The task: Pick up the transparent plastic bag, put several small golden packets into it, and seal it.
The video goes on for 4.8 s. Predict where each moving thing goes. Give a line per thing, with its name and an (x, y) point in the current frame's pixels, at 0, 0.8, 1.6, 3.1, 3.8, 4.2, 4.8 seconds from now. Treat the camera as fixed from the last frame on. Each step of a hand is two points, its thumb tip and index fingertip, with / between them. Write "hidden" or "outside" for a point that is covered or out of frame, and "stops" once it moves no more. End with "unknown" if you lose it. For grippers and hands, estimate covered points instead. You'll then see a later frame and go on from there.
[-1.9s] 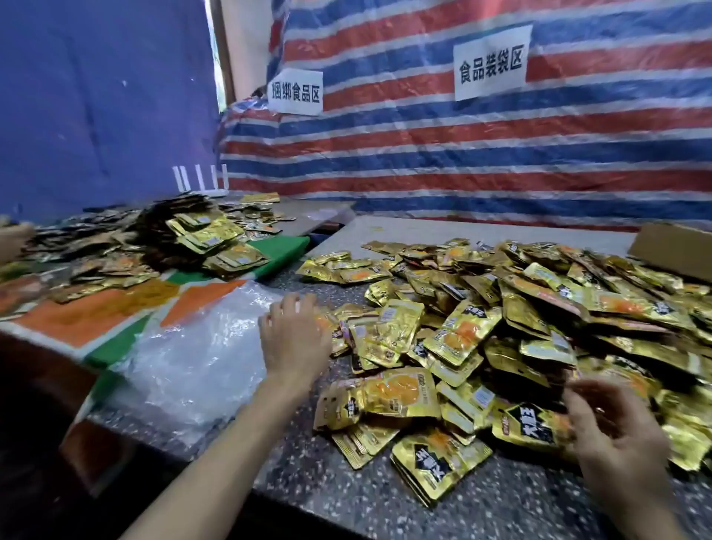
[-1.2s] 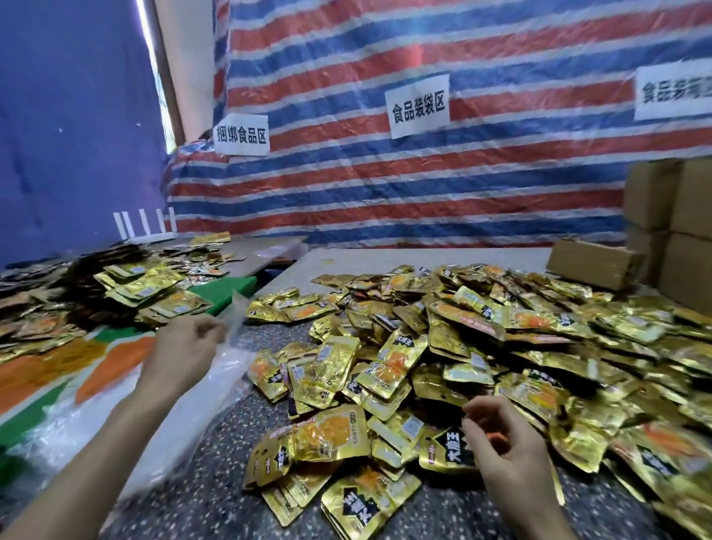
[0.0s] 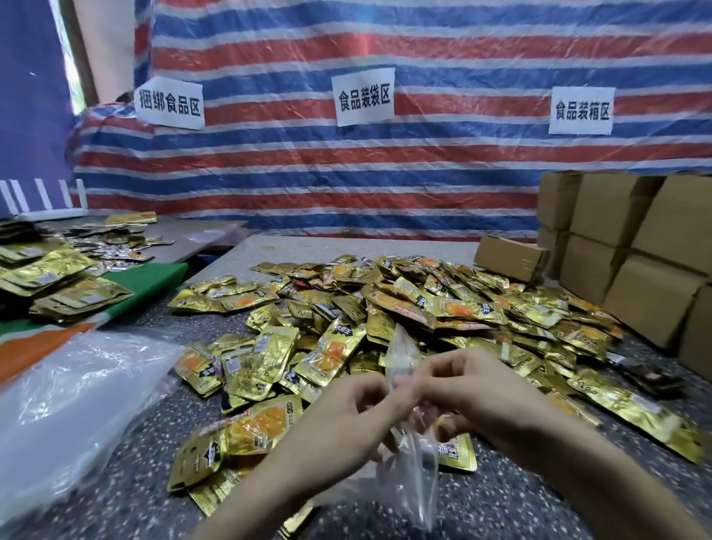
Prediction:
transparent zip bag: (395, 445) (409, 457) (350, 399) (431, 420) (450, 425) (465, 430) (466, 458)
black and red snack packet bundle: hidden hidden hidden (432, 436) (433, 461) (436, 466) (443, 471)
left hand: (429, 375)/(429, 407) (352, 450)/(331, 442) (315, 388)/(341, 342) (376, 357)/(379, 355) (372, 346)/(378, 352) (397, 443)/(405, 438) (309, 281)/(321, 291)
right hand: (391, 389)/(404, 412) (472, 379)/(502, 395) (375, 318)/(374, 303) (428, 366)/(410, 337) (480, 350)/(472, 354) (487, 363)/(483, 364) (477, 344)/(478, 355)

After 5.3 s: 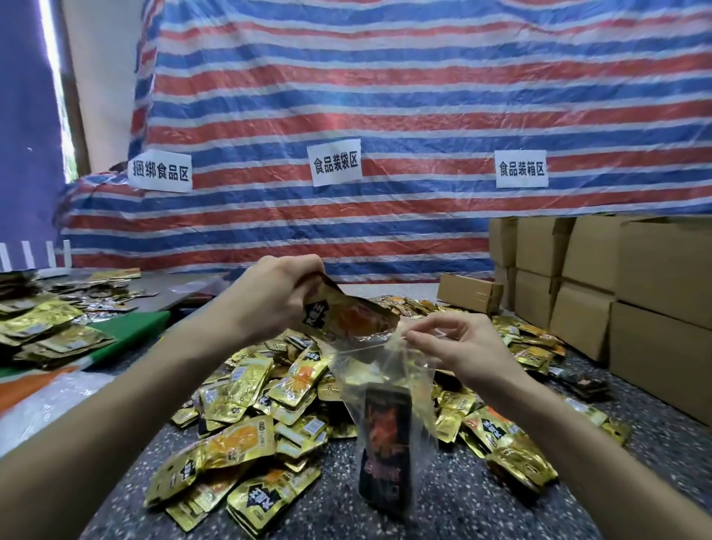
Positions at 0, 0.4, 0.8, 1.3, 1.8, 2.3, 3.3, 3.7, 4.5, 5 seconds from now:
transparent zip bag: (386, 421) (376, 419) (390, 417) (402, 420) (399, 422) (389, 417) (359, 436) (342, 426) (344, 427) (354, 422)
black and red snack packet bundle: (386, 448) (380, 461) (388, 443) (393, 457) (384, 457) (374, 451) (351, 460) (329, 437) stops
golden snack packet bundle: (345, 315) (370, 382) (381, 443) (402, 449) (401, 451) (386, 440) (381, 445) (372, 445) stops
left hand: (320, 275)/(324, 289) (382, 325)/(378, 313) (351, 366)/(344, 357) (332, 347)/(340, 344) (344, 345)/(350, 349) (328, 354)/(331, 350) (334, 356)/(333, 350) (335, 332)/(336, 325) (325, 336)/(326, 335) (314, 335)/(316, 335)
right hand: (406, 339)/(403, 337) (379, 331)/(379, 331) (407, 338)/(404, 340) (436, 352)/(434, 336) (446, 366)/(434, 330) (454, 360)/(443, 356) (334, 355)/(336, 355) (328, 330)/(334, 331) (337, 337)/(344, 345) (386, 350)/(392, 356)

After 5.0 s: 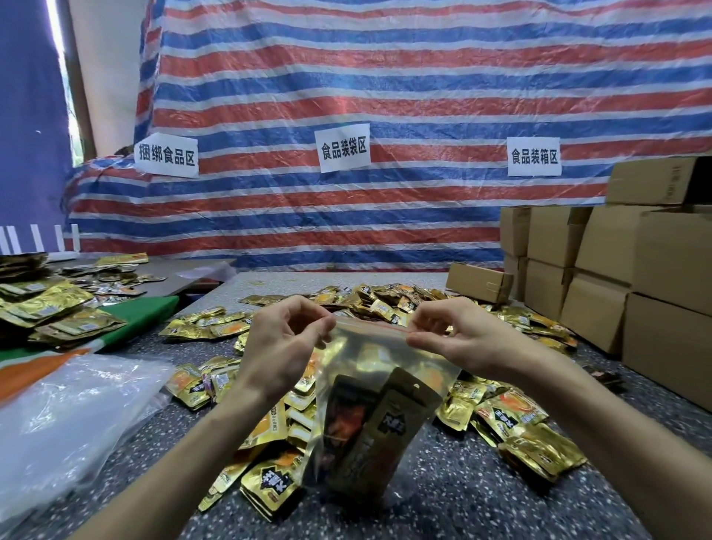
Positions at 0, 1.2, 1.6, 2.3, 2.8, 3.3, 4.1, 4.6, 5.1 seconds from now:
transparent zip bag: (375, 410) (422, 405) (487, 350) (625, 414) (622, 408) stops
black and red snack packet bundle: (343, 426) (363, 416) (455, 345) hidden hidden hidden hidden hidden hidden
golden snack packet bundle: (384, 432) (409, 442) (461, 384) (610, 398) hidden hidden (616, 399) stops
transparent zip bag: hidden hidden hidden hidden (39, 433) (42, 424) (267, 325) (341, 387) (354, 402)
left hand: (329, 321)/(332, 322) (370, 310)/(374, 314) (445, 305)/(440, 289) (429, 368)/(434, 362) (288, 372)/(289, 365) (89, 437)/(69, 444) (260, 363)/(297, 336) (332, 435)/(363, 447) (361, 427)/(379, 434)
right hand: (403, 338)/(409, 344) (426, 407)/(443, 349) (475, 373)/(479, 363) (595, 372)/(586, 430) (387, 403)/(387, 418) (364, 439)/(364, 456) (370, 327)/(346, 376) (395, 385)/(394, 397) (373, 405)/(376, 408)

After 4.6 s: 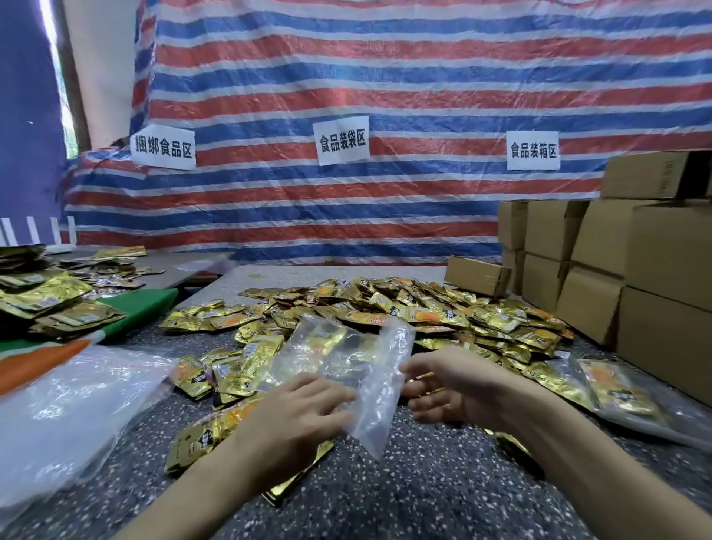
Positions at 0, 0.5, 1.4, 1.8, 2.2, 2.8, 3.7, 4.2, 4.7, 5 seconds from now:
transparent zip bag: (345, 373) (358, 386) (363, 335) (353, 409) (344, 411) (363, 398) (404, 375) (398, 377) (415, 376) (415, 371)
golden snack packet bundle: hidden hidden hidden hidden (381, 347) (403, 272) (403, 423) (401, 427) (418, 418) (416, 424)
left hand: (334, 421)/(365, 433) (364, 413)/(381, 421) (324, 294)/(319, 315) (326, 349)/(316, 370) (320, 360)/(308, 377) (335, 345)/(323, 374) (334, 305)/(340, 357) (330, 407)/(321, 391) (355, 364)/(326, 369) (329, 358)/(310, 349)
right hand: (396, 374)/(395, 385) (375, 393)/(378, 396) (429, 317)/(430, 340) (406, 329)/(404, 342) (380, 364)/(373, 340) (436, 254)/(425, 266) (441, 306)/(422, 306) (418, 330)/(393, 294) (448, 331)/(416, 320) (428, 342)/(399, 304)

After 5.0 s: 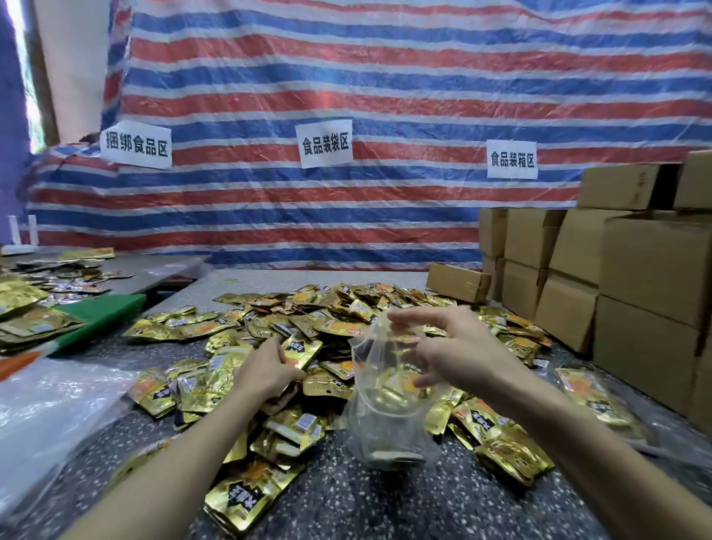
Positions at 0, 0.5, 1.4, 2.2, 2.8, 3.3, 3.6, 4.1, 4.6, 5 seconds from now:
transparent zip bag: (389, 395) (374, 394) (368, 418) (328, 390) (377, 434) (362, 438) (366, 446) (345, 451) (358, 438) (356, 428)
golden snack packet bundle: (392, 448) (375, 437) (372, 441) (333, 430) (411, 466) (396, 466) (393, 465) (384, 470) (387, 468) (377, 463)
golden snack packet bundle: (291, 359) (289, 305) (364, 328) (354, 400) (402, 475) (390, 474) (388, 474) (378, 481) (378, 477) (365, 470)
left hand: (304, 371)/(284, 361) (292, 289)/(304, 304) (337, 348)/(339, 353) (328, 279)/(332, 286) (324, 332)/(329, 329) (330, 327)/(331, 330) (347, 322)/(350, 321) (339, 322)/(340, 325) (329, 320)/(332, 324) (305, 317)/(309, 320)
right hand: (406, 358)/(375, 317) (382, 371)/(363, 299) (376, 365)/(373, 338) (406, 388)/(392, 354) (448, 346)/(445, 342) (420, 326)/(419, 306) (340, 321)/(343, 312) (337, 320)/(338, 321) (377, 330)/(382, 334) (421, 339)/(427, 346)

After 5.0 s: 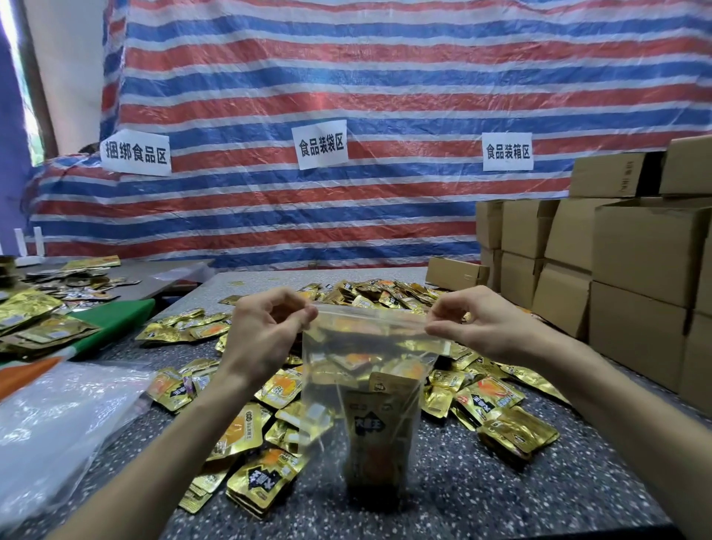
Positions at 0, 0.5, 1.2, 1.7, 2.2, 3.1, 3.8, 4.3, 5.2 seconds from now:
transparent zip bag: (364, 395) (383, 392) (423, 382) (592, 335) (523, 372) stops
golden snack packet bundle: (384, 434) (391, 429) (418, 415) (559, 333) (532, 367) stops
golden snack packet bundle: (373, 442) (377, 437) (402, 412) (555, 328) (527, 363) stops
transparent zip bag: hidden hidden (131, 406) (131, 406) (131, 406) (6, 449) (256, 303) (352, 394) (347, 388)
left hand: (312, 312)/(316, 314) (323, 305)/(325, 307) (369, 318)/(370, 306) (398, 365)/(408, 362) (368, 375)/(378, 376) (57, 457)/(59, 454) (252, 344)/(281, 303) (356, 430)/(380, 392) (331, 367)/(321, 377)
right hand: (421, 328)/(426, 334) (436, 338)/(455, 346) (420, 376)/(416, 384) (571, 340)/(570, 342) (514, 368)/(497, 378) (325, 404)/(311, 384) (347, 315)/(328, 360) (374, 383)/(372, 377) (412, 360)/(413, 371)

